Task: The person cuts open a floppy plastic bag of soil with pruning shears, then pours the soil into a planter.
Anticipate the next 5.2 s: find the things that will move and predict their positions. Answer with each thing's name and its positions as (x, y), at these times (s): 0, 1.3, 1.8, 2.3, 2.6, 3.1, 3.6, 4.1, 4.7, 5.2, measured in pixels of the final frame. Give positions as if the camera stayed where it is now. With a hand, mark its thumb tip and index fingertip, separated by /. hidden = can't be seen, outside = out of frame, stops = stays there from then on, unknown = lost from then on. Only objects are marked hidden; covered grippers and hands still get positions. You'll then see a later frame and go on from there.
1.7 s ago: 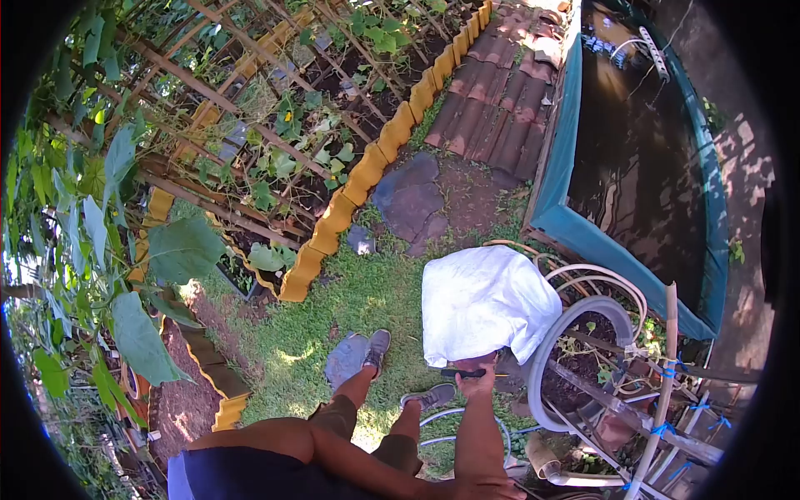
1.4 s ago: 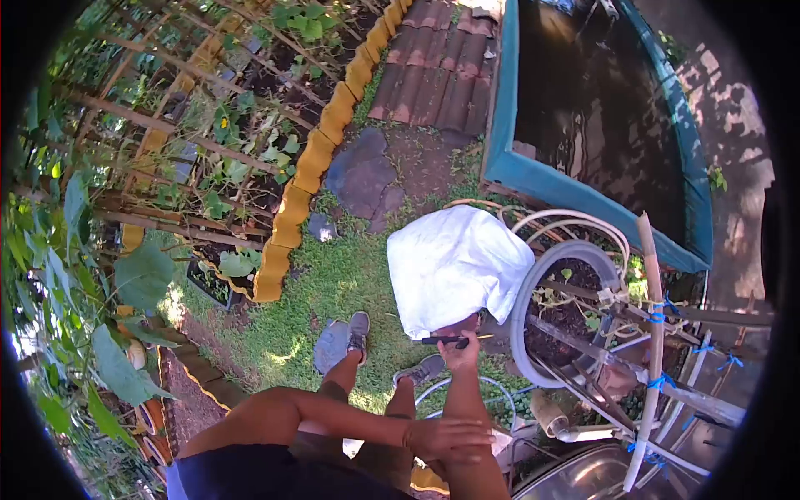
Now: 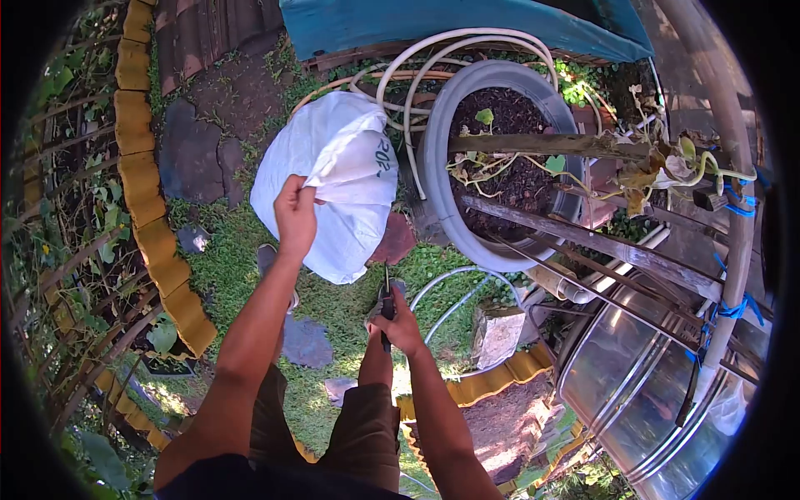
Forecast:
white woven soil sack with green lettering: (331, 185) (331, 167) (329, 167) (327, 173) (325, 178) (322, 181) (319, 178) (323, 182) (308, 195) (299, 218)
black-handled pruning shears: (386, 304) (316, 255) (308, 243) (312, 262) (308, 281) (305, 292) (307, 317) (284, 285) (270, 321) (258, 360)
left hand: (312, 185)/(317, 190) (302, 198)/(298, 199) (297, 214)/(293, 212) (302, 236)/(295, 237) (294, 251)/(289, 253) (277, 260)/(273, 260) (256, 240)/(252, 242) (262, 256)/(256, 255) (243, 296)/(237, 295) (231, 345)/(223, 346)
right hand: (375, 319)/(392, 288) (310, 267)/(308, 253) (302, 253)/(301, 236) (308, 276)/(304, 249) (301, 299)/(300, 275) (298, 311)/(296, 274) (304, 332)/(300, 299) (281, 306)/(276, 279) (268, 342)/(260, 300) (254, 381)/(247, 345)

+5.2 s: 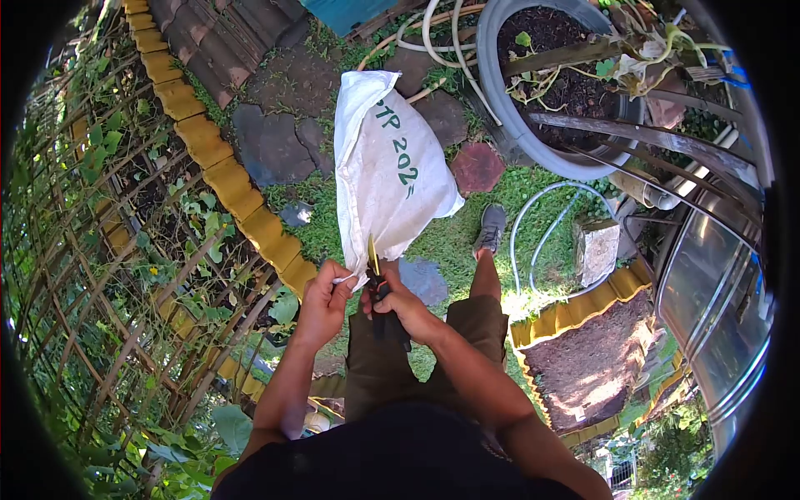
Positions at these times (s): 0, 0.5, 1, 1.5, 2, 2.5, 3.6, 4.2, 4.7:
white woven soil sack with green lettering: (391, 165) (397, 162) (409, 130) (421, 116) (419, 123) (406, 131) (385, 166) (384, 190) (381, 199)
black-handled pruning shears: (379, 287) (370, 267) (390, 270) (429, 210) (393, 199) (356, 218) (361, 288) (366, 313) (384, 337)
left hand: (354, 278)/(348, 281) (345, 271)/(340, 273) (347, 178)/(348, 176) (396, 119)/(393, 126) (379, 102)/(369, 111) (344, 149)/(341, 152) (337, 251)/(341, 255) (342, 290)/(347, 294) (339, 301)/(343, 305)
right hand: (378, 305)/(368, 278) (367, 286)/(359, 262) (383, 286)/(383, 259) (424, 223)/(418, 203) (385, 202)/(382, 196) (349, 210)/(347, 211) (355, 281)/(352, 282) (357, 322)/(357, 313) (381, 351)/(375, 340)

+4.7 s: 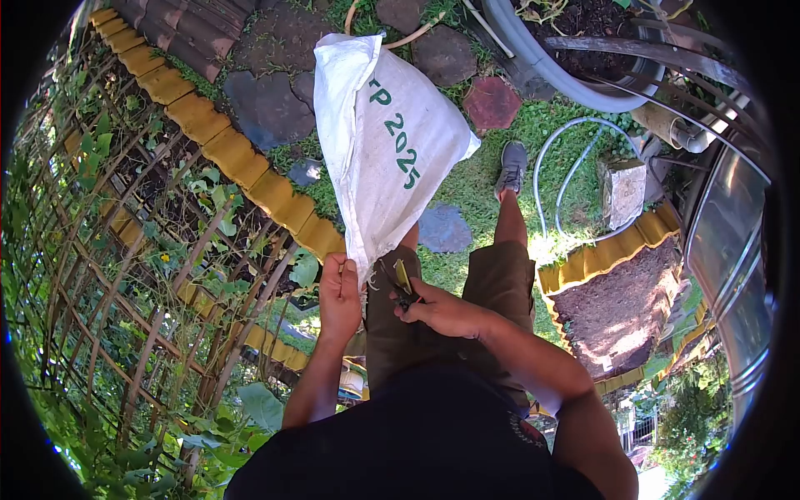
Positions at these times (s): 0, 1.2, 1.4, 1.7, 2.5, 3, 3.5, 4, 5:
white woven soil sack with green lettering: (386, 137) (385, 144) (387, 147) (385, 148) (392, 148) (397, 138) (412, 106) (418, 86) (125, 121)
black-handled pruning shears: (405, 295) (382, 285) (380, 284) (376, 280) (373, 271) (378, 277) (414, 210) (418, 185) (314, 260)
left hand: (350, 259)/(355, 263) (352, 269)/(358, 273) (348, 275)/(355, 279) (350, 277)/(356, 281) (346, 275)/(354, 278) (336, 266)/(343, 271) (381, 222)/(383, 220) (389, 31)/(375, 27) (57, 99)/(62, 76)
right hand: (403, 312)/(396, 299) (379, 291)/(379, 282) (378, 295)/(378, 289) (369, 282)/(362, 280) (366, 273)/(356, 270) (367, 280)/(366, 276) (391, 219)/(397, 206) (400, 195)/(404, 183) (284, 306)/(289, 277)

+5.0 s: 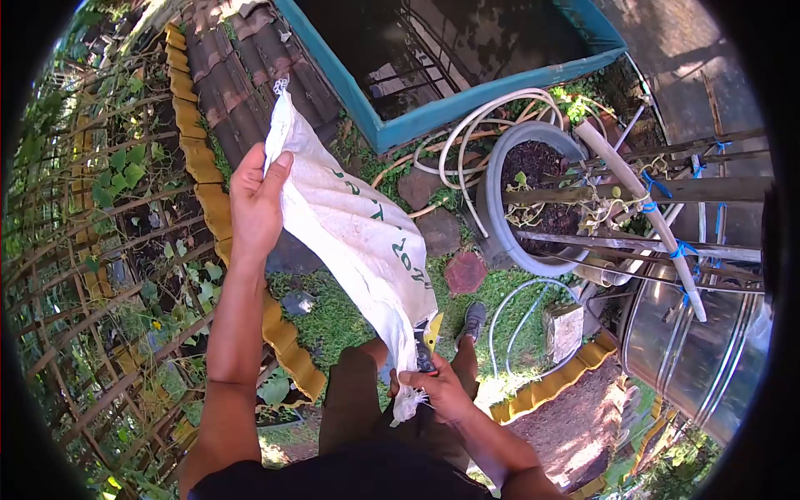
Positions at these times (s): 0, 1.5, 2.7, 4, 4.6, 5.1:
white woven soil sack with green lettering: (356, 237) (324, 162) (320, 157) stops
black-handled pruning shears: (425, 350) (335, 298) (299, 254) (292, 230) (292, 222) (298, 221)
left hand: (285, 158)/(296, 143) (310, 239)/(295, 234) (288, 222)/(283, 237) (279, 219)/(280, 228) (274, 220)/(280, 228) (284, 186)/(277, 193)
right hand: (402, 375)/(399, 361) (327, 309)/(333, 303) (293, 249)/(293, 255) (289, 225)/(283, 236) (290, 214)/(285, 227) (294, 213)/(297, 213)

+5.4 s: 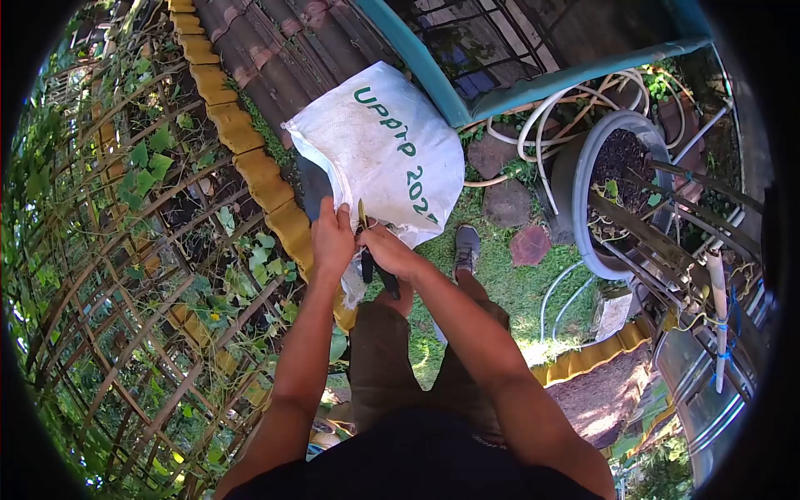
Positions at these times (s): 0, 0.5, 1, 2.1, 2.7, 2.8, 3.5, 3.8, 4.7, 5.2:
white woven soil sack with green lettering: (381, 152) (362, 143) (372, 133) (381, 135) (382, 122) (382, 123) (372, 122) stops
black-handled pruning shears: (366, 242) (350, 222) (350, 217) (341, 203) (341, 198) (341, 198) (336, 184) (331, 173) stops
left hand: (343, 203)/(337, 210) (335, 203)/(330, 208) (331, 200)/(330, 208) (324, 181)/(320, 179) (329, 157)/(324, 162) (328, 159)/(322, 158) (321, 164)/(317, 166) (317, 164)/(316, 168) (321, 119)/(312, 131) (311, 131)/(303, 144)
right hand: (361, 238)/(359, 236) (346, 217)/(345, 227) (346, 211)/(338, 222) (336, 197)/(334, 198) (333, 197)/(331, 200) (335, 196)/(334, 199) (328, 192)/(326, 194) (329, 172)/(326, 175) (326, 166)/(333, 163) (323, 171)/(323, 179)

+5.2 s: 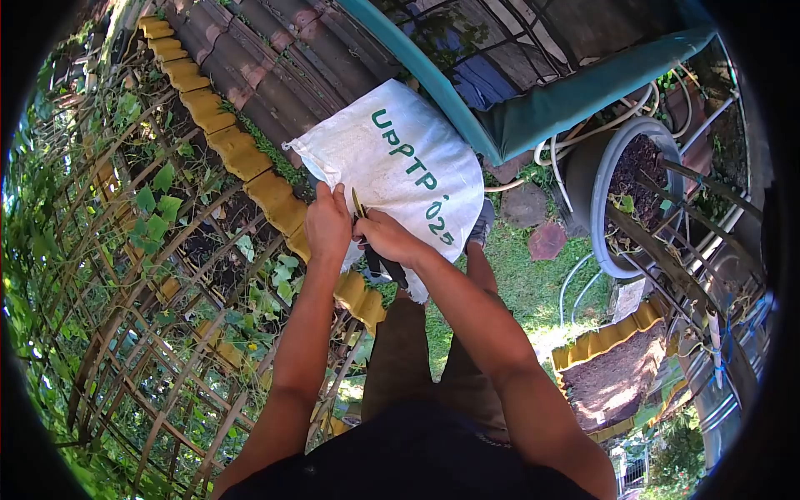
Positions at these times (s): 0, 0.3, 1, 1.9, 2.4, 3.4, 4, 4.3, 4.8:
white woven soil sack with green lettering: (400, 172) (393, 175) (381, 175) (379, 181) (375, 184) (371, 188) stops
black-handled pruning shears: (365, 230) (360, 229) (355, 232) (351, 248) (349, 244) (342, 241) (347, 239) (335, 236) (341, 242)
left hand: (338, 186)/(330, 198) (334, 186)/(327, 201) (329, 197)/(325, 211) (325, 213)/(323, 229) (328, 219)/(326, 235) (325, 227)/(328, 240) (323, 233)/(324, 245) (318, 232)/(320, 241) (315, 238)/(315, 246)
right hand: (357, 227)/(355, 230) (352, 229)/(350, 234) (347, 233)/(345, 239) (344, 241)/(342, 249) (343, 237)/(342, 244) (336, 237)/(338, 250) (338, 234)/(342, 246) (327, 229)/(328, 239) (333, 239)/(339, 241)

